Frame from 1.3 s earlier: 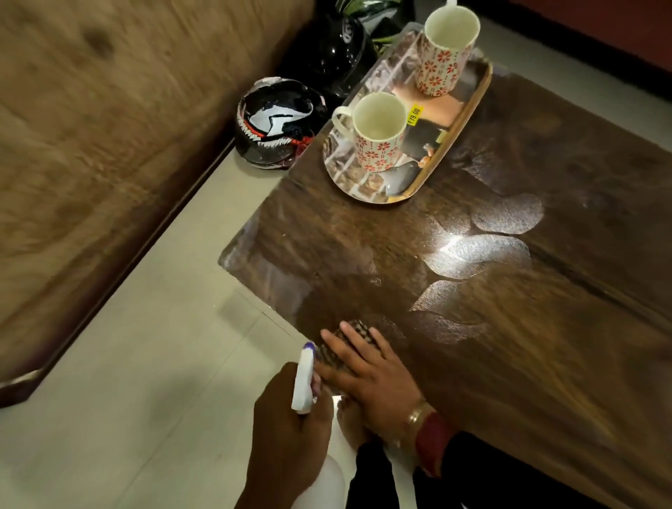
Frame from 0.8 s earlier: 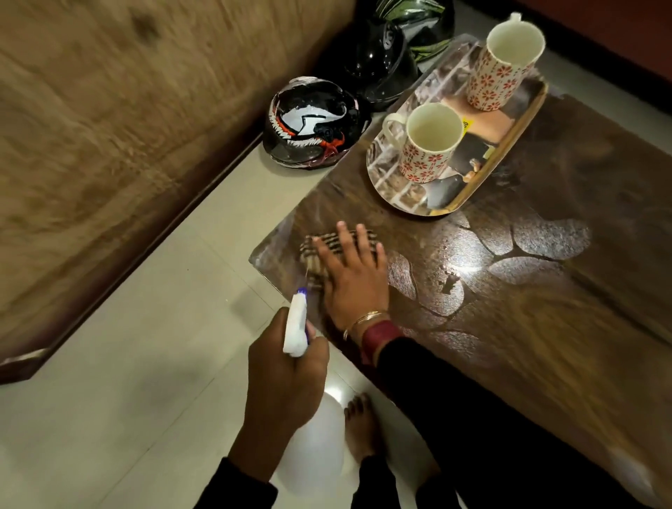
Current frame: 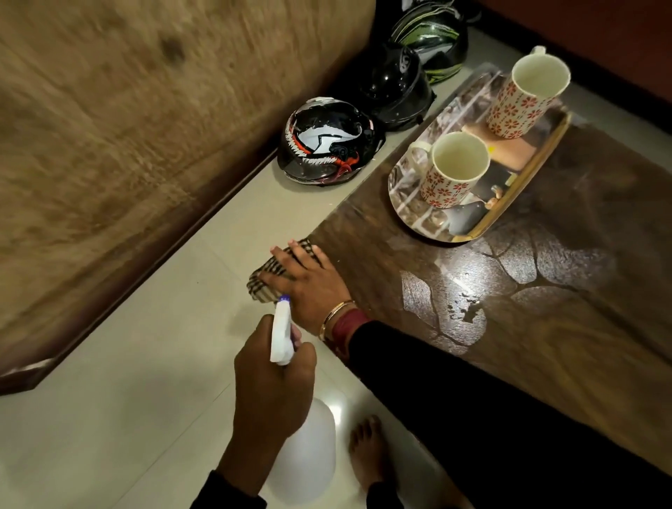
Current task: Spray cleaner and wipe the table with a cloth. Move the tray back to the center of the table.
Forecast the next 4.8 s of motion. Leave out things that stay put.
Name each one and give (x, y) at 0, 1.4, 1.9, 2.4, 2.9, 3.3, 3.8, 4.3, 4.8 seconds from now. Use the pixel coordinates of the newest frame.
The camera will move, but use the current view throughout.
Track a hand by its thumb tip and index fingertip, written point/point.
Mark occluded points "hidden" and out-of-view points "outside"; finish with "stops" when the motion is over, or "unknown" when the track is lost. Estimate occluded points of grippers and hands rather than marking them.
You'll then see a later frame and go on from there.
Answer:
white spray bottle with blue nozzle: (296, 415) (438, 341) stops
checkered cloth: (279, 273) (480, 325) (482, 328) (508, 338) stops
printed serving tray: (479, 157) (479, 157) (479, 157) (479, 157) (472, 162) (480, 169) (611, 215) outside outside
white mug with red flowers: (455, 169) (455, 169) (455, 169) (455, 169) (438, 178) (447, 184) (589, 189) outside outside
white mug with red flowers: (528, 94) (528, 94) (528, 94) (528, 94) (530, 93) (557, 106) outside outside outside
left hand: (305, 348)/(296, 346) (448, 330)/(465, 295) (409, 382)/(395, 294) (370, 232)/(371, 237) (417, 224)/(405, 224) (415, 223)/(412, 218) (506, 215)/(506, 205) outside outside/(668, 352)
right hand: (284, 299)/(263, 272) (477, 352)/(487, 307) (477, 354)/(486, 310) (580, 213)/(591, 194) (550, 104)/(554, 91) (576, 119)/(574, 116) outside outside outside

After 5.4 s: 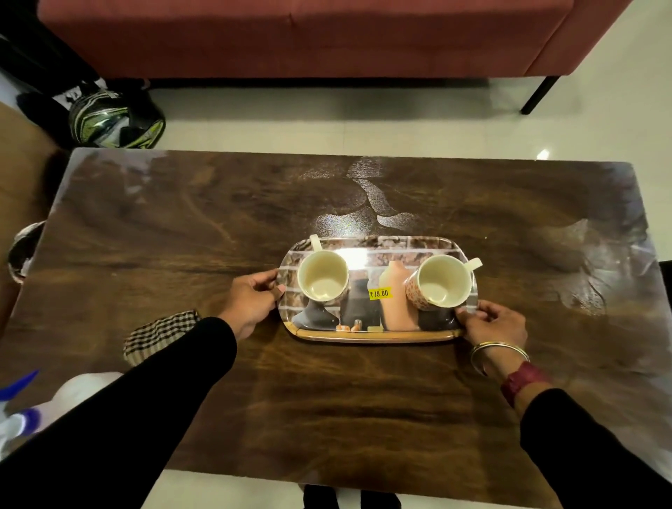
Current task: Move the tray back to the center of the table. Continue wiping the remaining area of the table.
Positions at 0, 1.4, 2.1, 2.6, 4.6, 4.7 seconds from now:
white spray bottle with blue nozzle: (58, 404) (58, 404) (24, 362) (12, 339) outside (3, 355)
checkered cloth: (160, 336) (151, 344) (170, 336) (165, 222) hidden (168, 243)
printed serving tray: (377, 290) (357, 288) stops
left hand: (281, 289)/(280, 272) (46, 442)/outside (5, 308)/(3, 317) (2, 288)/(12, 285) outside (23, 314)/(19, 298)
right hand: (455, 308)/(467, 305) (152, 363)/(149, 327) (152, 359)/(158, 325) (147, 225)/(164, 204) unknown

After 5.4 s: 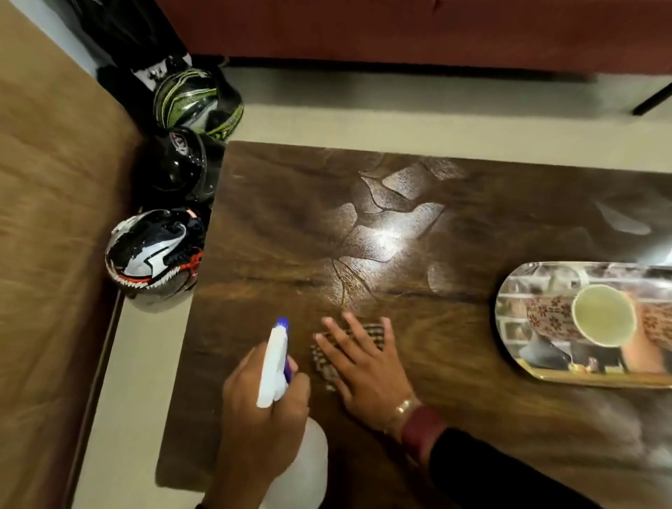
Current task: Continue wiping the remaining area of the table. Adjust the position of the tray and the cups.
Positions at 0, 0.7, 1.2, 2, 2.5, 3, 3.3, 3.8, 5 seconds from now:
white spray bottle with blue nozzle: (290, 436) (304, 438) (312, 446) (312, 439) stops
checkered cloth: (344, 354) (400, 387) (399, 389) (413, 413) stops
printed serving tray: (609, 323) (609, 323) (609, 323) (609, 323) (609, 323) (601, 326) (573, 344) (558, 330) (589, 339)
white mug with red flowers: (586, 317) (586, 317) (586, 317) (586, 317) (586, 317) (534, 307) (506, 319) (497, 309) (549, 326)
white mug with red flowers: (659, 325) (659, 325) (659, 325) (659, 325) (659, 325) (660, 320) (636, 344) (630, 328) (667, 334)
left hand: (298, 362)/(284, 354) (313, 419)/(307, 386) (332, 436)/(301, 377) (459, 504)/(412, 451) (522, 352)/(515, 355) (505, 345)/(507, 340) (474, 351)/(458, 338) (466, 346)/(456, 332) (600, 349)/(567, 307)
right hand: (333, 372)/(324, 335) (374, 402)/(389, 361) (373, 407)/(388, 365) (446, 423)/(460, 375) outside outside outside outside (666, 363)/outside

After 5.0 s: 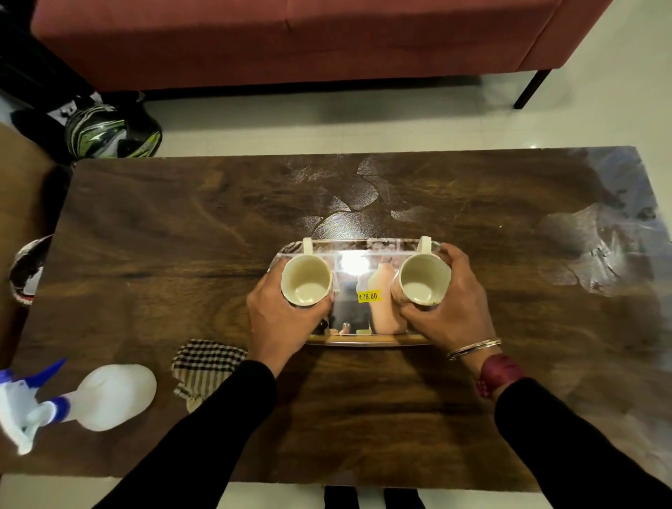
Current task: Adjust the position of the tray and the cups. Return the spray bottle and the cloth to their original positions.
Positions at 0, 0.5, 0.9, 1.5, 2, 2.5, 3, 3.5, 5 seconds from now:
white spray bottle with blue nozzle: (90, 401) (90, 401) (90, 401) (90, 401) (90, 401) (90, 401) (90, 401) (102, 389) outside
checkered cloth: (206, 370) (206, 370) (206, 370) (206, 370) (206, 370) (206, 370) (211, 370) (215, 368) outside
left hand: (335, 294)/(305, 261) (334, 294)/(303, 260) (331, 297)/(302, 260) (338, 309)/(285, 255) (304, 328)/(259, 299) (205, 379)/(176, 362) (94, 433)/(72, 474) (98, 376)/(58, 350) unknown
right hand: (400, 301)/(439, 246) (398, 303)/(434, 250) (398, 294)/(437, 247) (401, 296)/(444, 242) (359, 371)/(369, 332) (229, 413)/(243, 344) (171, 415)/(187, 356) (193, 388)/(195, 353) unknown

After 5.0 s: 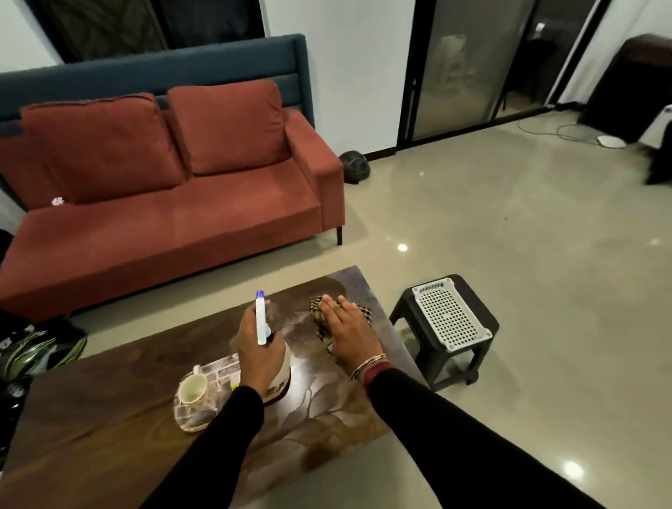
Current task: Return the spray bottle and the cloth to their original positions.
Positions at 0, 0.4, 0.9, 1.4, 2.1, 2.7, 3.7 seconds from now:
white spray bottle with blue nozzle: (269, 341) (383, 307) (447, 276) (450, 273) (441, 285) (444, 285) (445, 291)
checkered cloth: (336, 320) (443, 302) (489, 293) (475, 302) (452, 331) (457, 329) (456, 326)
left hand: (274, 336)/(270, 310) (386, 302)/(386, 277) (452, 272)/(454, 249) (456, 272)/(455, 250) (445, 285)/(443, 269) (450, 283)/(442, 269) (454, 310)/(428, 286)
right hand: (331, 331)/(323, 298) (435, 311)/(432, 282) (481, 303)/(478, 280) (466, 308)/(461, 295) (455, 343)/(439, 325) (455, 340)/(439, 327) (461, 342)/(450, 328)

